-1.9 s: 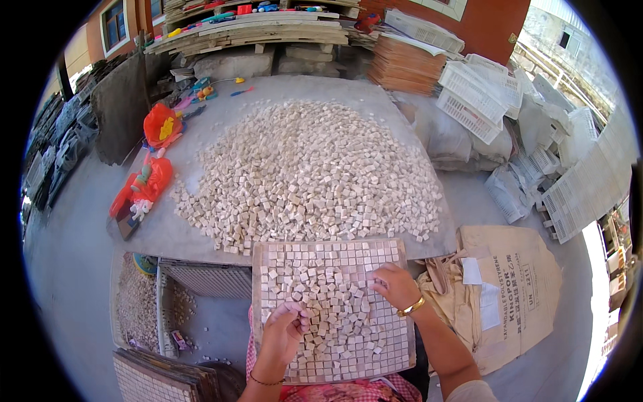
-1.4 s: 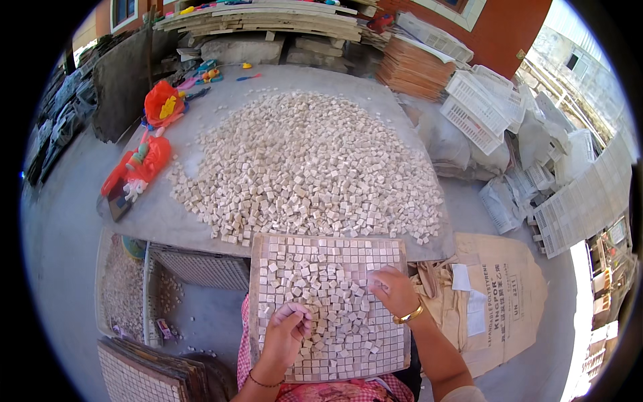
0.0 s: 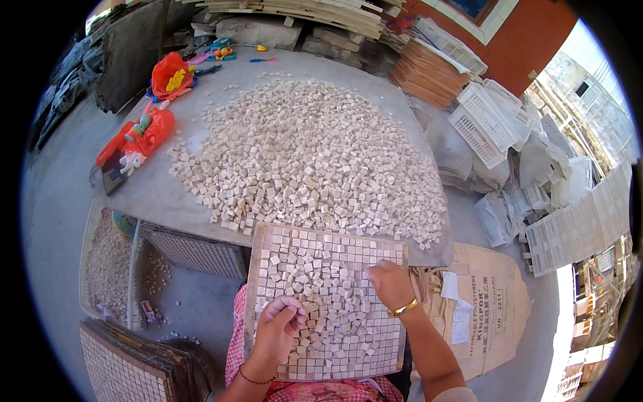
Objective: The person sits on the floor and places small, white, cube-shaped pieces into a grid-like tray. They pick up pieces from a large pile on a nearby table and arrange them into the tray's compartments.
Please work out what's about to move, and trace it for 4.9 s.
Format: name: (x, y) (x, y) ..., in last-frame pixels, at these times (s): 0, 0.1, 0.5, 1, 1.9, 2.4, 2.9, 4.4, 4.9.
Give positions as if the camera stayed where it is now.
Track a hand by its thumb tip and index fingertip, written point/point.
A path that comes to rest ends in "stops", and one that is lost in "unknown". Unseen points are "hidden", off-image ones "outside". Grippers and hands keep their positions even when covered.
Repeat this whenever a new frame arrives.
handful of white stone tiles: (294, 318) (294, 318) (294, 318) (293, 320) (329, 338) (336, 350) (334, 352) (310, 313) (316, 303)
left hand: (293, 306)/(297, 307) (292, 306)/(296, 307) (292, 306)/(295, 307) (293, 309)/(297, 310) (324, 323)/(340, 322) (341, 342)/(351, 344) (340, 345)/(347, 344) (326, 311)/(327, 311) (340, 287)/(346, 279)
right hand: (370, 278)/(369, 272) (370, 277)/(370, 271) (369, 278)/(370, 276) (360, 286)/(360, 280) (354, 287)/(356, 280) (366, 297)/(366, 286) (349, 283)/(353, 279) (354, 280)/(357, 278) (375, 318)/(372, 314)

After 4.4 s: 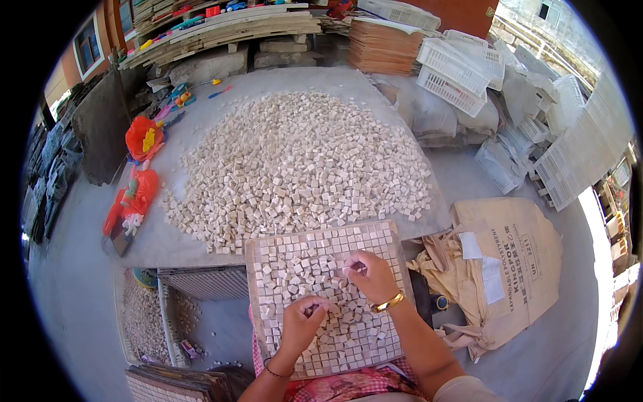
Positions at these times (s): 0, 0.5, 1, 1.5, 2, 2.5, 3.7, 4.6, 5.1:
handful of white stone tiles: (312, 311) (316, 300) (319, 289) (322, 279) (319, 283) (335, 312) hidden hidden hidden
small white stone tile: hidden hidden hidden hidden hidden (388, 280) (354, 271) hidden hidden
left hand: (326, 305)/(328, 305) (336, 279)/(340, 271) (336, 277)/(336, 268) (333, 283)/(333, 280) (329, 283)/(331, 285) (341, 301)/(346, 303) outside (348, 309)/(348, 303) (346, 290)/(344, 286)
right hand: (347, 270)/(351, 267) (377, 302)/(376, 298) (380, 303)/(378, 301) (380, 303)/(378, 300) (363, 291)/(365, 285) (391, 274)/(385, 278) (362, 271)/(359, 268) (361, 295)/(362, 287) (398, 302)/(395, 300)

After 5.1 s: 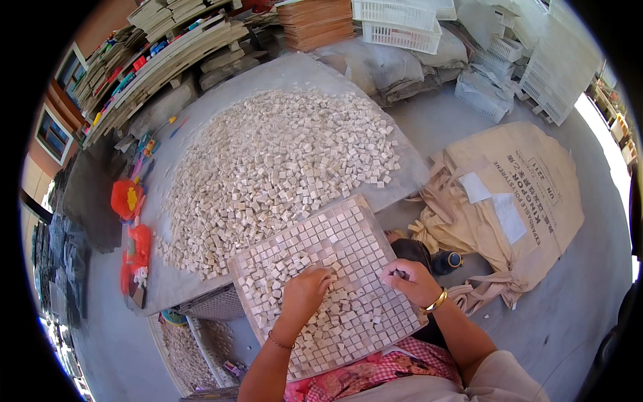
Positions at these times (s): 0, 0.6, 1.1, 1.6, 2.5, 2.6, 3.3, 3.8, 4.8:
handful of white stone tiles: hidden hidden hidden (307, 322) (319, 319) (321, 320) (328, 324) (322, 327) (320, 330)
few white stone cubes: (396, 274) (378, 275) (370, 273) (369, 278) (366, 288) (369, 286) (358, 289) (356, 266) (358, 274)
left hand: (330, 280)/(328, 276) (333, 275)/(328, 275) (330, 275)/(325, 276) (320, 317)/(321, 314) (319, 316)/(323, 312) (320, 316)/(324, 312) (334, 317)/(338, 317) (328, 320)/(333, 320) (328, 323)/(331, 324)
right hand: (387, 280)/(385, 278) (373, 279)/(366, 280) (363, 280)/(360, 280) (341, 300)/(338, 296) (365, 290)/(365, 287) (367, 288)/(365, 286) (354, 293)/(355, 287) (353, 271)/(353, 266) (359, 281)/(354, 270)

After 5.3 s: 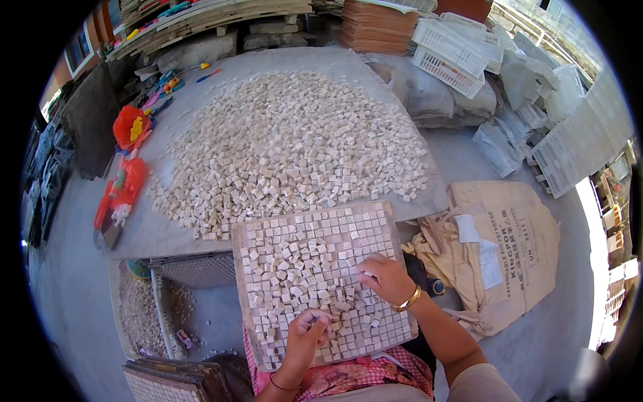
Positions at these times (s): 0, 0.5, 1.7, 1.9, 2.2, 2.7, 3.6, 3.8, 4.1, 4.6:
handful of white stone tiles: (318, 324) (321, 322) hidden hidden hidden (323, 353) (328, 351) (328, 351) (330, 350) (329, 325)
few white stone cubes: (363, 274) (366, 273) (406, 299) (414, 306) (412, 300) (403, 304) (375, 272) (383, 275) (375, 279) (385, 285)
left hand: (326, 316)/(329, 320) (335, 317)/(336, 317) (347, 281)/(342, 276) (345, 284)/(341, 281) (345, 284)/(345, 281) (327, 335)/(337, 338) (334, 343)/(345, 345) (336, 344)/(345, 345) (336, 343)/(346, 345) (337, 287)/(336, 278)
right hand: (360, 280)/(360, 271) (362, 282)/(362, 272) (402, 303)/(396, 301) (416, 309)/(412, 309) (419, 296)/(414, 297) (401, 299)/(395, 300) (367, 279)/(366, 272) (378, 281)/(375, 274) (372, 280)/(370, 277) (372, 280)/(369, 277)

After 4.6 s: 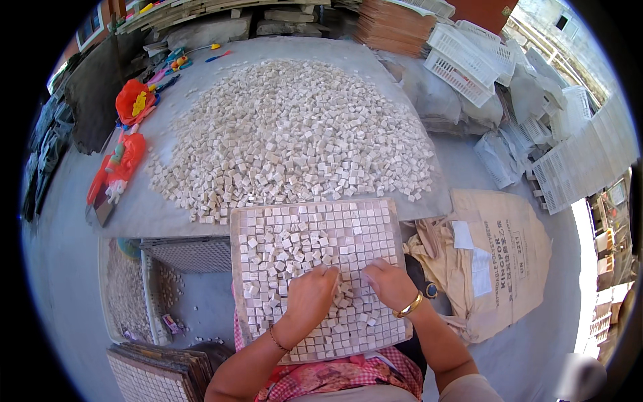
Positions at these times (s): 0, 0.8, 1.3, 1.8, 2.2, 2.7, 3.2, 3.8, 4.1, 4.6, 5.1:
handful of white stone tiles: (324, 321) (325, 280) (305, 290) (331, 291) hidden hidden hidden hidden (318, 293) (318, 317) (322, 323)
few white stone cubes: (384, 284) (399, 296) (394, 296) (388, 295) (349, 288) (356, 291) (353, 277) (355, 252) (362, 257) stops
left hand: (335, 282)/(335, 273) (329, 281)/(330, 272) (311, 278)/(315, 277) (334, 295)/(335, 282) (335, 284)/(334, 271) (334, 286)/(333, 277) (336, 285)/(335, 277) (335, 282)/(333, 281) (327, 289)/(326, 287) (328, 312)/(330, 310) (330, 317)/(333, 317)
right hand: (370, 278)/(368, 274) (390, 297)/(389, 295) (351, 299)/(355, 291) (379, 301)/(374, 294) (348, 295)/(351, 283) (356, 298)/(358, 287) (349, 279)/(353, 274) (348, 255)/(354, 255) (355, 261)/(358, 257) (343, 272)/(345, 268) (354, 264)/(353, 261)

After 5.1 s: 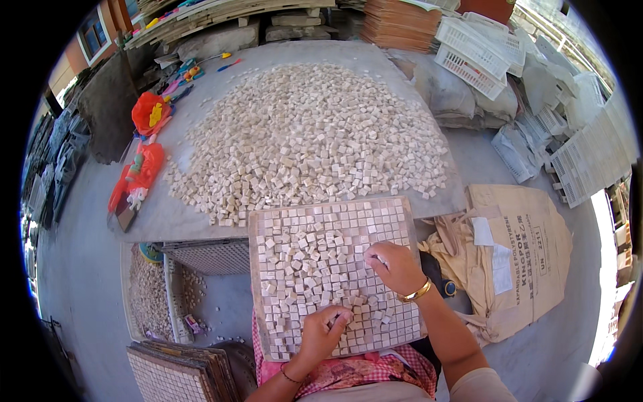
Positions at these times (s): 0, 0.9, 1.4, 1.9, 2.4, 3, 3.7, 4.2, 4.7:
handful of white stone tiles: (338, 320) (275, 329) hidden hidden hidden hidden hidden hidden hidden
left hand: (346, 314)/(349, 314) (261, 308)/(273, 310) (166, 278)/(171, 272) (356, 310)/(360, 298) (357, 272)/(359, 265) (359, 283)/(361, 278) (358, 303)/(364, 296) stops
right hand: (369, 261)/(369, 258) (364, 333)/(362, 314) (395, 320)/(396, 311) (381, 304)/(380, 293) (380, 288)/(381, 277) (377, 249)/(378, 240) (385, 298)/(383, 288) (375, 302)/(374, 295) (373, 305)/(374, 297)

